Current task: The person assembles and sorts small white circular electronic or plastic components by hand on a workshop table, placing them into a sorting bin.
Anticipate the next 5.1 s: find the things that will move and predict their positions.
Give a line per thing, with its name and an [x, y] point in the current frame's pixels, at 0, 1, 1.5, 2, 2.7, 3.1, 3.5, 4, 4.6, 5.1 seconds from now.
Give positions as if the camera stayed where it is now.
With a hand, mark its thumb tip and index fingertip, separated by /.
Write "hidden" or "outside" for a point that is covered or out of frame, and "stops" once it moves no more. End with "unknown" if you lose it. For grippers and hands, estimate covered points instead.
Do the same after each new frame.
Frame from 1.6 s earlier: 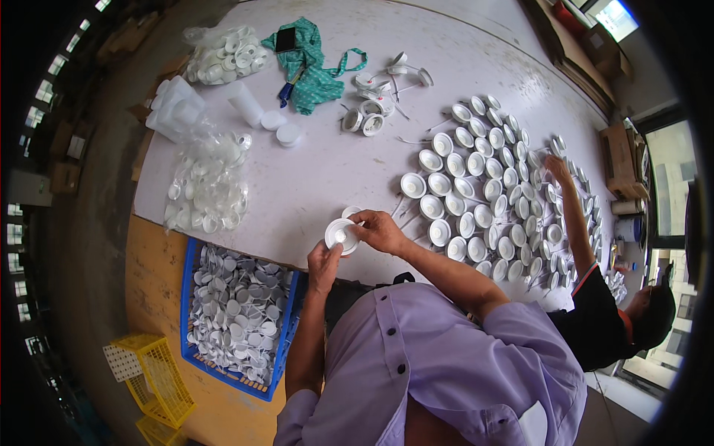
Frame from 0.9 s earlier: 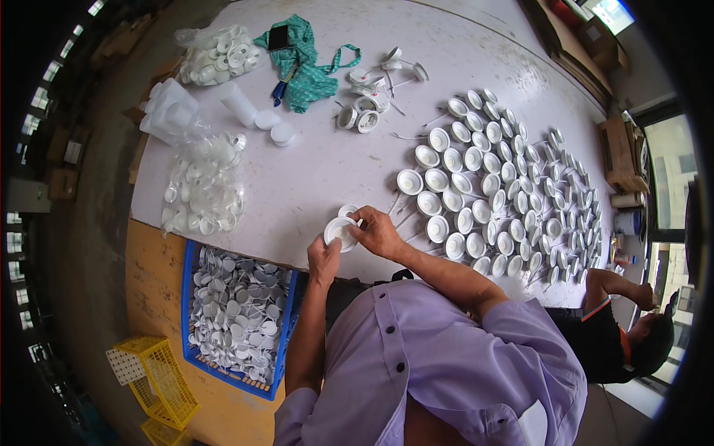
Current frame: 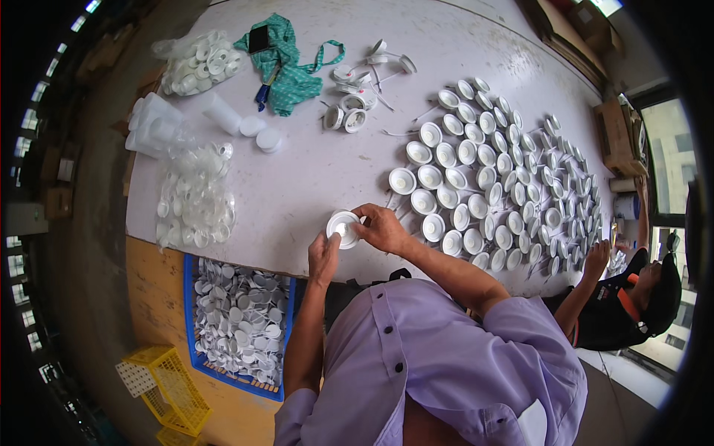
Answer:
white round lamp housing with wire: [344, 230] [352, 226] [383, 190] [451, 78] [460, 76] stops
white round lamp housing with wire: [407, 65] [407, 65] [407, 65] [407, 65] [407, 65] [410, 65] [426, 63] [391, 151] [380, 252] [369, 250]
left hand: [338, 235]/[342, 229] [346, 230]/[350, 230] [359, 219]/[363, 216] [340, 224]/[340, 219] [343, 227]/[346, 222] [343, 227]/[346, 223] [351, 217]/[352, 210] [390, 186]/[382, 163] [353, 241]/[368, 228] [358, 258]/[362, 247]
right hand: [354, 228]/[353, 218] [366, 234]/[365, 207] [380, 214]/[379, 171] [444, 91]/[453, 71] [455, 85]/[463, 71] [405, 79]/[411, 70] [424, 82]/[427, 75] [392, 182]/[392, 160] [400, 241]/[387, 217] [379, 269]/[359, 217]

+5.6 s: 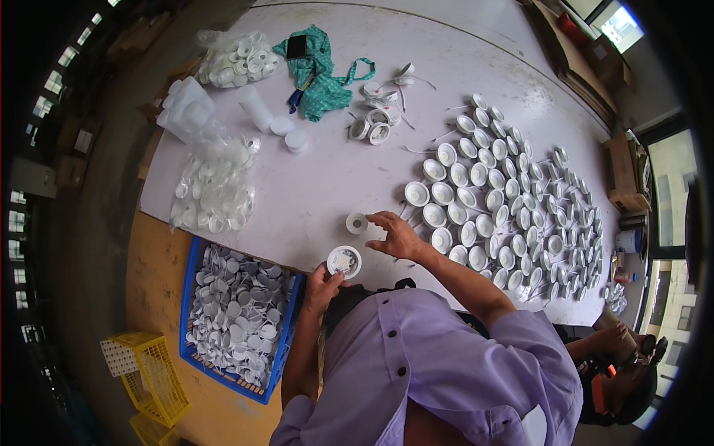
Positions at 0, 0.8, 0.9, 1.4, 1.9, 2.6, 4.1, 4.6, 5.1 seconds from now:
white round lamp housing with wire: [344, 262] [339, 252] [342, 249] [357, 241] [362, 241] [376, 234] [443, 118] stops
white round lamp housing with wire: [378, 134] [378, 134] [378, 134] [378, 134] [378, 134] [378, 134] [378, 133] [398, 153] [393, 203]
white plastic reflector cup: [357, 223] [366, 218] [365, 223] [359, 239] [361, 241] [372, 235] hidden hidden hidden
left hand: [341, 274]/[343, 267] [336, 264]/[338, 258] [339, 261]/[340, 255] [353, 252]/[353, 247] [355, 247]/[356, 245] [364, 242]/[366, 240] [349, 233]/[353, 229] [356, 225]/[353, 214] [384, 225]/[385, 215]
right hand: [369, 249]/[367, 216] [367, 234]/[370, 205] [368, 238]/[369, 208] [360, 265]/[356, 225] [371, 236]/[369, 228] [375, 256]/[371, 213] [371, 151]/[384, 124] [389, 174]/[408, 138] [383, 230]/[399, 181]

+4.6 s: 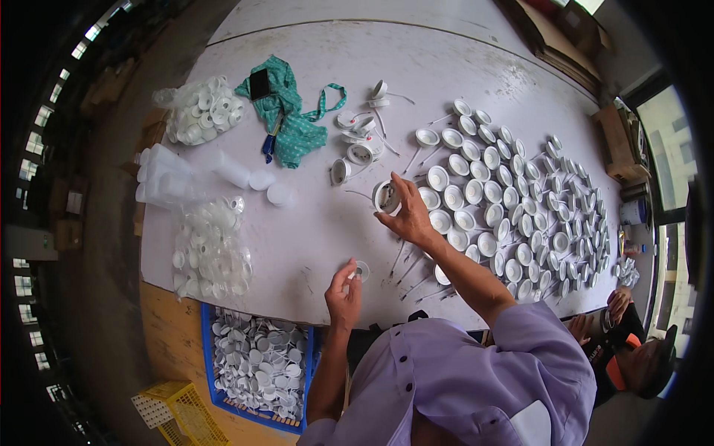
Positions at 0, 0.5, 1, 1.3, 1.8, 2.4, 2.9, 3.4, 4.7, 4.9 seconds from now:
white round lamp housing with wire: [387, 197] [389, 266] [361, 283] [351, 290] [319, 311] [323, 307] [343, 300] [352, 297] [396, 215] [402, 196]
white plastic reflector cup: [358, 272] [358, 272] [358, 272] [358, 272] [358, 272] [359, 267] [345, 301] [352, 296] [396, 214] [401, 196]
left hand: [357, 277]/[352, 265] [385, 283]/[384, 265] [360, 288]/[369, 287] [353, 296]/[359, 291] [321, 316]/[324, 310] [324, 313]/[328, 305] [343, 303]/[347, 299] [350, 300]/[353, 298] [367, 270]/[361, 261] [360, 273]/[356, 264]
right hand: [381, 216]/[395, 174] [385, 287]/[393, 240] [362, 298]/[364, 257] [354, 307]/[353, 266] [367, 288]/[366, 260] [363, 279]/[361, 253] [352, 315]/[340, 285] [363, 290]/[361, 279] [398, 234]/[389, 199] [401, 214]/[396, 184]

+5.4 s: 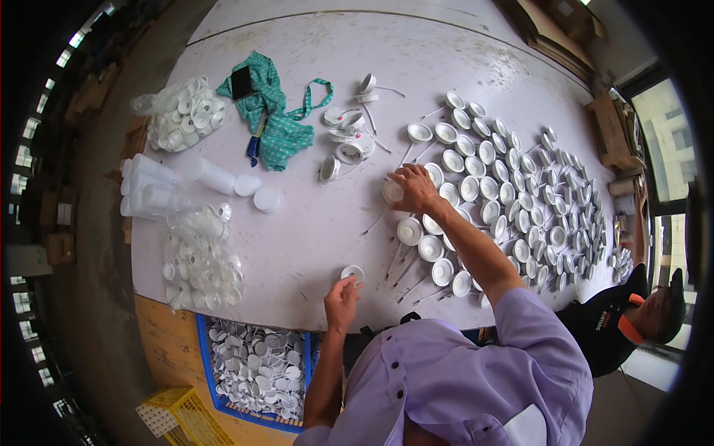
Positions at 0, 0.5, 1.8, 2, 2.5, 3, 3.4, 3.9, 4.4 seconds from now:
white round lamp housing with wire: [329, 168] [328, 169] [342, 308] [340, 315] [340, 315] [329, 325] [330, 319] [349, 305] [357, 299]
white plastic reflector cup: [353, 274] [353, 274] [353, 274] [353, 274] [353, 274] [353, 274] [353, 275] [352, 307] [356, 297]
left hand: [352, 285]/[354, 277] [344, 295]/[347, 287] [344, 304]/[348, 293] [342, 307]/[348, 294] [342, 315]/[345, 304] [330, 331]/[332, 323] [331, 326]/[333, 319] [344, 309]/[347, 300] [351, 303]/[353, 294]
right hand: [394, 203]/[390, 174] [339, 167]/[352, 166] [360, 303]/[350, 290] [359, 310]/[350, 296] [355, 306]/[348, 300] [357, 285]/[354, 256] [355, 284]/[351, 257] [357, 321]/[345, 288] [369, 290]/[365, 274]

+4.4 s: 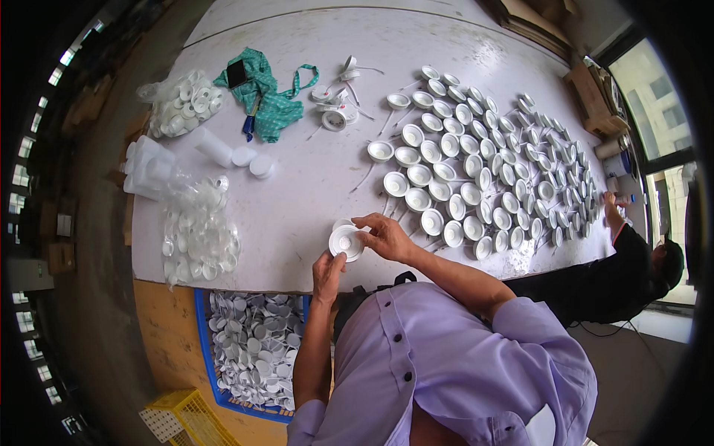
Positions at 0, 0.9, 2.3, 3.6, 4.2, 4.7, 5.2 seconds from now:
white round lamp housing with wire: [347, 243] [354, 239] [508, 92] hidden hidden hidden hidden
white round lamp housing with wire: [349, 64] [349, 64] [349, 64] [349, 68] [387, 115] [378, 247] [339, 279]
white plastic reflector cup: [347, 243] [355, 239] [510, 90] hidden hidden hidden hidden
left hand: [343, 256]/[345, 248] [347, 245]/[351, 249] [393, 200]/[390, 198] [357, 241]/[360, 237] [380, 177]/[357, 152] [376, 265]/[376, 260] [344, 292]/[344, 287]
right hand: [359, 236]/[354, 223] [363, 235]/[363, 226] [501, 91]/[514, 93] [348, 68]/[359, 71] [398, 113]/[390, 120] [377, 233]/[371, 236] [353, 244]/[343, 219]

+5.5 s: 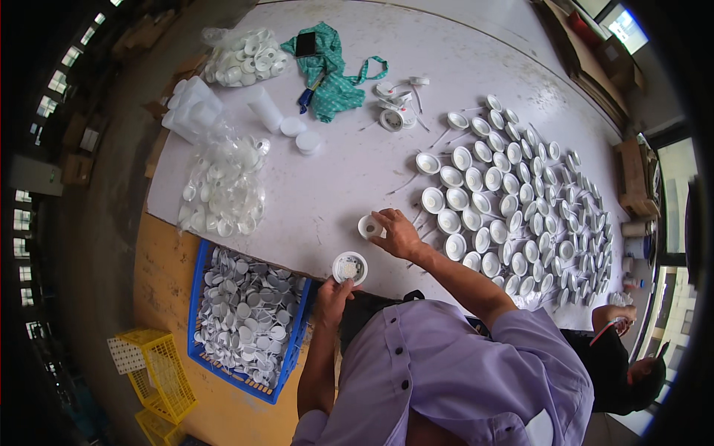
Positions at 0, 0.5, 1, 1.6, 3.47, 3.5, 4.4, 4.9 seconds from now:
white round lamp housing with wire: [350, 269] [370, 251] [378, 250] [379, 249] [578, 134] [583, 138] hidden hidden
white plastic reflector cup: [370, 226] [371, 251] [372, 249] [373, 248] [563, 139] [570, 143] hidden hidden
left hand: [349, 280]/[351, 274] [365, 262]/[364, 260] [369, 255]/[370, 251] [369, 252]/[369, 246] [403, 224]/[402, 218] [402, 231]/[401, 226] [414, 243]/[415, 238] [385, 252]/[385, 246]
right hand: [374, 240]/[374, 215] [375, 273]/[371, 237] [386, 248]/[385, 229] [386, 246]/[383, 234] [554, 144]/[567, 144] [561, 142]/[575, 144] [547, 124]/[556, 123] [396, 132]/[401, 126]

